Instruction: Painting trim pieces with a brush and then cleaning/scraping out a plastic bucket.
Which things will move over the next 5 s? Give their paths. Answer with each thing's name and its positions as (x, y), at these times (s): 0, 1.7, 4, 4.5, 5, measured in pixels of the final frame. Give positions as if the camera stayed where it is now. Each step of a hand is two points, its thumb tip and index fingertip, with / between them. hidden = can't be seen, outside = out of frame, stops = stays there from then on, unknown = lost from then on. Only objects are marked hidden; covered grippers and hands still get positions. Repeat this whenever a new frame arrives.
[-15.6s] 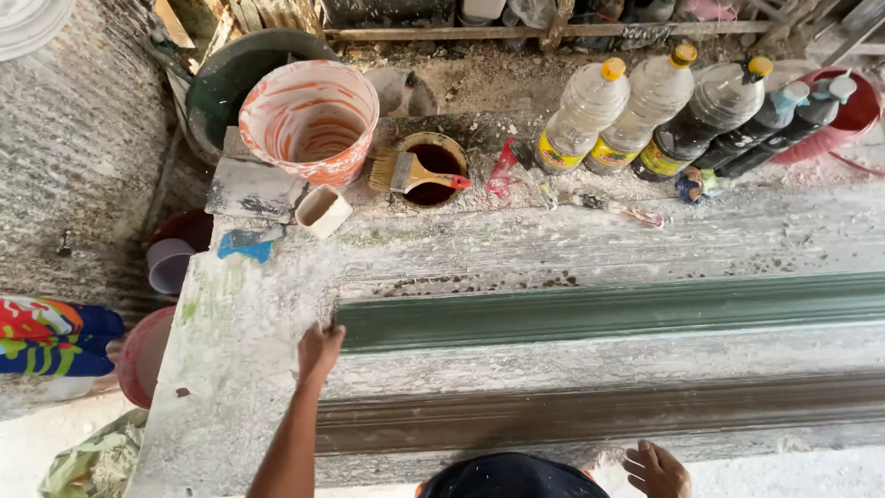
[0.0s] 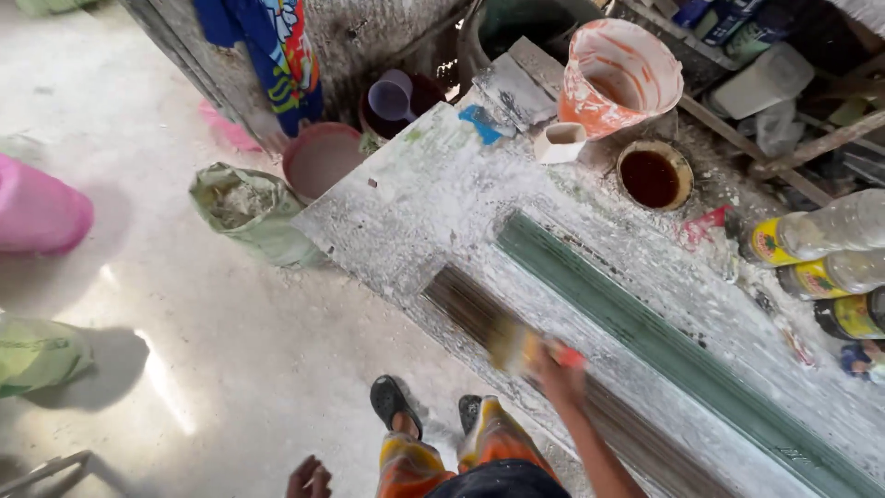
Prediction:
paintbrush with red-tipped wooden handle: (532, 350) (605, 423) outside outside outside
left hand: (320, 467)/(313, 456) (378, 440)/(367, 430) unknown
right hand: (537, 346)/(541, 345) (608, 420)/(605, 416) outside outside outside

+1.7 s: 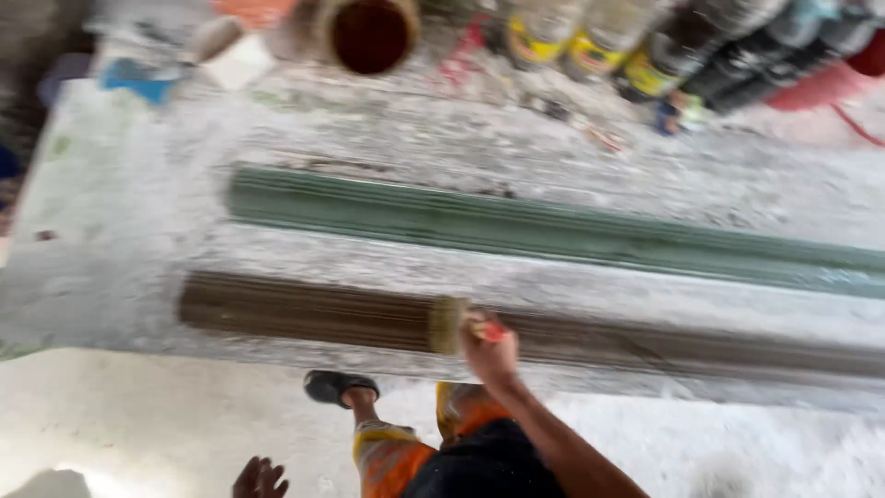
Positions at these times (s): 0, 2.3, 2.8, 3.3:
paintbrush with red-tipped wooden handle: (466, 326) outside outside outside
right hand: (467, 323)/(465, 319) outside outside outside

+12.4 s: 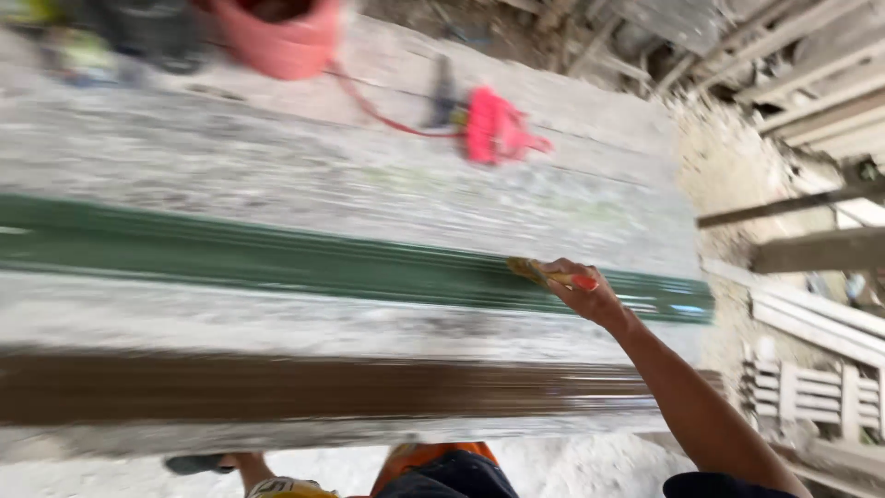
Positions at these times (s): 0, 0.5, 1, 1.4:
paintbrush with red-tipped wooden handle: (550, 275) (730, 297) (695, 312) (683, 314)
right hand: (548, 284)/(543, 268) (730, 311)/(727, 291) (690, 312)/(662, 307) (676, 321)/(658, 308)

